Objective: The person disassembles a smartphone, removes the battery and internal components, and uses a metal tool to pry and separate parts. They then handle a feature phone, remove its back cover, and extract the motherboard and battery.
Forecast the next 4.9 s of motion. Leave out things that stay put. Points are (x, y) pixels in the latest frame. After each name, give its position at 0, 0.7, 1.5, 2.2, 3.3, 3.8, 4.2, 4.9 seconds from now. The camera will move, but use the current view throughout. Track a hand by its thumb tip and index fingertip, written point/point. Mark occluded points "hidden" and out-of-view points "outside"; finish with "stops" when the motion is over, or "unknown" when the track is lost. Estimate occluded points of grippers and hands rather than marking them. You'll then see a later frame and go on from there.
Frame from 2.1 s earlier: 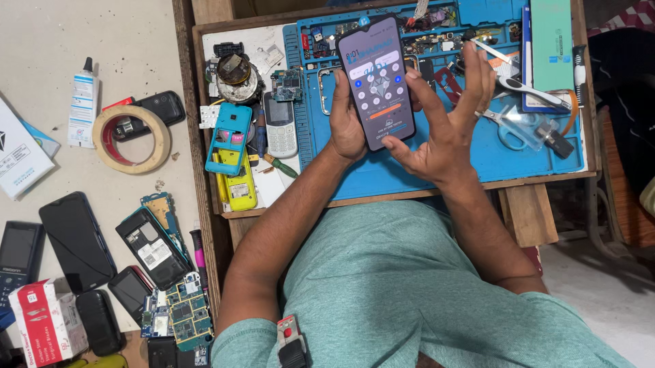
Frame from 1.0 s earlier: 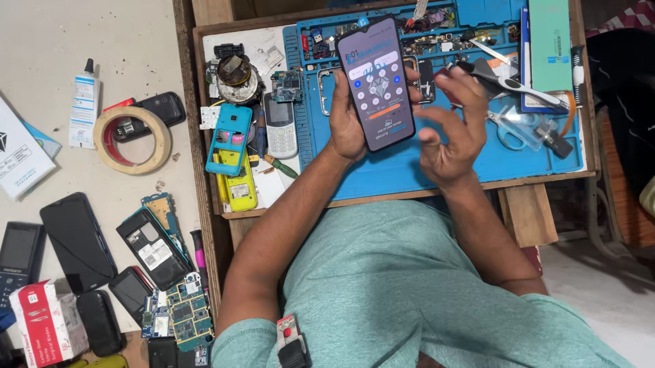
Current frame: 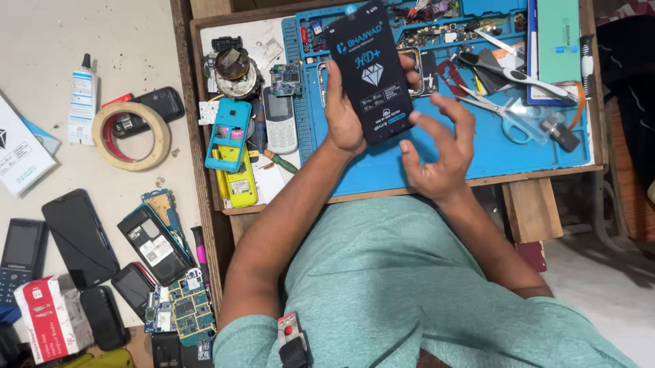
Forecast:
smartphone chassis with motherboard: (369, 74) (369, 72) (387, 85) (367, 71) (392, 98) (393, 97) (397, 100) (392, 102)
smartphone display panel: (369, 74) (369, 72) (387, 85) hidden hidden hidden hidden hidden
silver smartphone battery with green sticker: hidden hidden hidden (377, 82) (391, 113) (391, 114) (395, 118) (389, 118)
left hand: (323, 62)/(396, 53) (322, 64)/(395, 51) (341, 70)/(409, 57) (354, 77)/(390, 36) (351, 74)/(418, 83) (355, 76)/(417, 80) (361, 81)/(427, 90) (359, 76)/(412, 81)
right hand: (403, 141)/(416, 116) (401, 148)/(393, 133) (429, 98)/(402, 91) (375, 124)/(384, 94) (412, 79)/(417, 68) (410, 79)/(417, 71) (417, 84)/(424, 75) (413, 82)/(421, 69)

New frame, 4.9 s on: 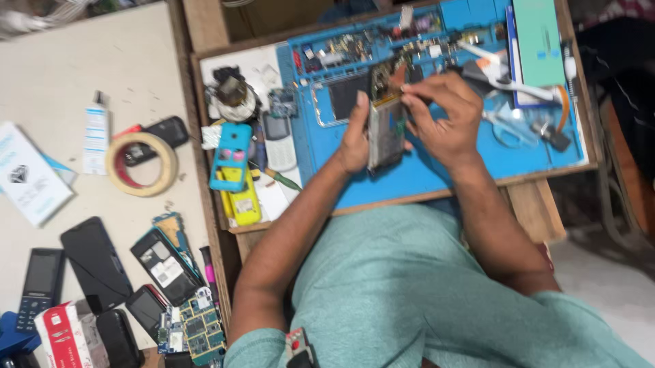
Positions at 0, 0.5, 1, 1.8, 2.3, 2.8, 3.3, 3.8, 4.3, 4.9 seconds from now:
smartphone chassis with motherboard: (387, 118) (381, 114) (360, 98) (363, 101) (364, 98) (369, 105) (365, 102) (363, 93) (362, 102) (373, 112)
silver smartphone battery with green sticker: (386, 133) (381, 127) (365, 113) (368, 115) (369, 114) (374, 118) (377, 107) (392, 118) (422, 122) hidden
left hand: (354, 95)/(405, 97) (346, 90)/(411, 88) (318, 86)/(384, 73) (321, 86)/(390, 75) (323, 86)/(391, 77) (333, 87)/(396, 88) (332, 90)/(369, 66) (335, 88)/(397, 80) (315, 89)/(393, 75) (339, 91)/(394, 92)
right hand: (404, 98)/(409, 86) (417, 93)/(420, 87) (380, 156)/(382, 145) (383, 139)/(388, 131) (383, 146)/(388, 141) (383, 153)/(384, 147) (394, 138)/(404, 137) (411, 133)/(415, 108) (438, 125)/(442, 107) (376, 97)/(381, 86)

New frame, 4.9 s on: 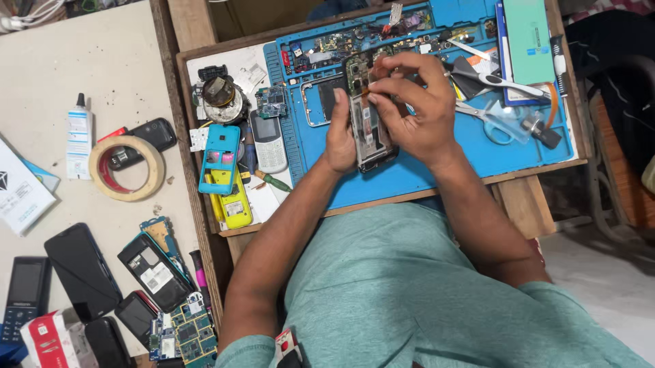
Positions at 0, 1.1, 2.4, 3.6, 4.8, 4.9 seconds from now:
smartphone chassis with motherboard: (368, 112) (372, 117) (377, 126) (352, 83) (345, 94) (348, 90)
left hand: (334, 91)/(389, 92) (337, 91)/(391, 83) (358, 95)/(400, 121) (328, 89)/(373, 62) (317, 84)/(368, 70) (316, 81)/(370, 67)
right hand: (371, 98)/(376, 87) (372, 102)/(371, 92) (390, 109)/(390, 99) (357, 112)/(365, 110) (361, 134)/(385, 103) (365, 133)/(383, 98)

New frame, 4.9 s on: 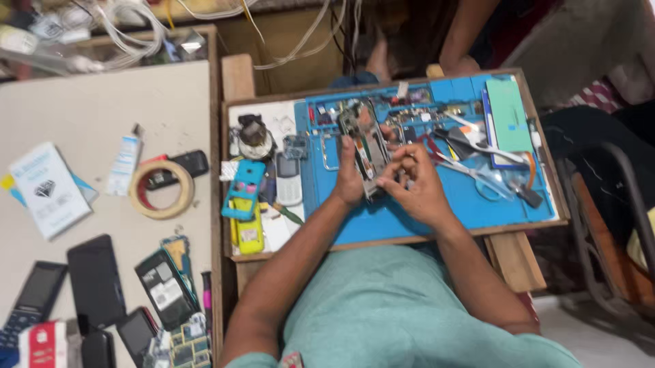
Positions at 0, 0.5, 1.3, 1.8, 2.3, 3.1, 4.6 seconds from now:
smartphone chassis with motherboard: (365, 149) (366, 156) (366, 160) (372, 164) (371, 166) (382, 175) (359, 162)
left hand: (340, 141)/(383, 135) (341, 143)/(385, 138) (335, 147)/(387, 144) (338, 151)/(391, 149) (337, 148)/(387, 147) (353, 156)/(394, 151) (321, 149)/(379, 141)
right hand: (377, 184)/(393, 158) (383, 178)/(388, 166) (391, 182)/(391, 177) (384, 179)/(384, 167) (381, 179)/(381, 168) (381, 167)/(382, 149) (368, 214)/(398, 174)

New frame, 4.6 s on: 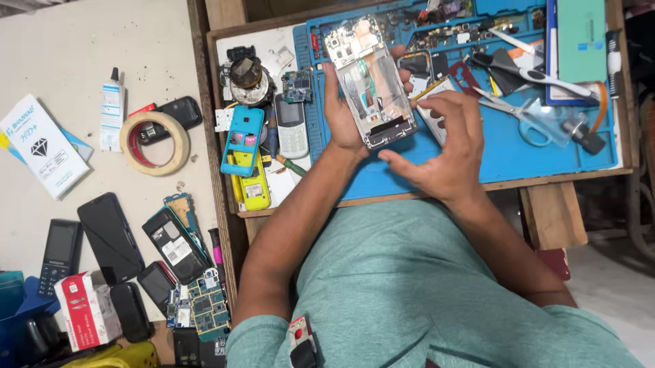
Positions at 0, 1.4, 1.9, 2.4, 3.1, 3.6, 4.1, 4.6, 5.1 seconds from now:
smartphone chassis with motherboard: (369, 83) (387, 68) (468, 62) (421, 100) (414, 96) stops
smartphone display panel: hidden (359, 84) (368, 85) (353, 78) (357, 81) (357, 80) (357, 66) (367, 69) (402, 39)
left hand: (319, 64)/(397, 50) (331, 68)/(389, 46) (318, 69)/(398, 49) (294, 68)/(373, 34) (303, 71)/(377, 39) (306, 72)/(380, 43) (307, 53)/(375, 24) (324, 68)/(383, 30) (327, 114)/(263, 3)
right hand: (379, 152)/(421, 101) (394, 131)/(429, 80) (483, 113)/(492, 75) (424, 146)/(464, 110) (369, 183)/(382, 131) (382, 171)/(397, 120) (394, 141)/(429, 73) (378, 139)/(403, 78) (404, 114)/(424, 72)

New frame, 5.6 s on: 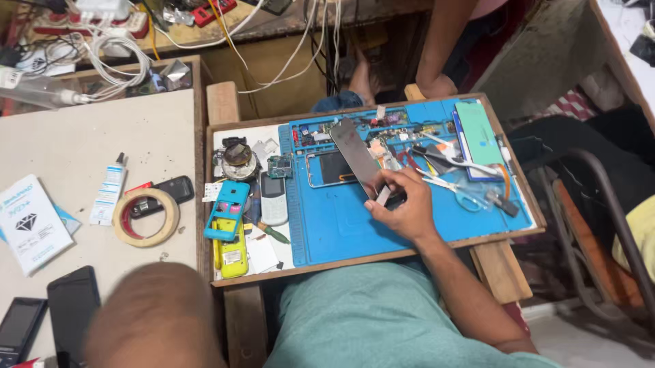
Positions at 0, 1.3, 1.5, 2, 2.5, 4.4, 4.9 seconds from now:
smartphone chassis with motherboard: (385, 156) (385, 156) (385, 156) (385, 156) (385, 156) (399, 205) (383, 212)
smartphone display panel: (359, 160) (362, 172) (352, 172) (335, 186) (342, 187) hidden hidden
left hand: (204, 229)/(88, 152) (159, 224)/(113, 180) (255, 228)/(231, 190) (352, 201)/(352, 194) (357, 212)/(352, 192) unknown
right hand: (370, 208)/(380, 180) (372, 216)/(380, 193) (362, 212)/(369, 191) (351, 229)/(364, 206) (350, 228)/(365, 194) (438, 203)/(393, 199) (417, 220)/(414, 203)

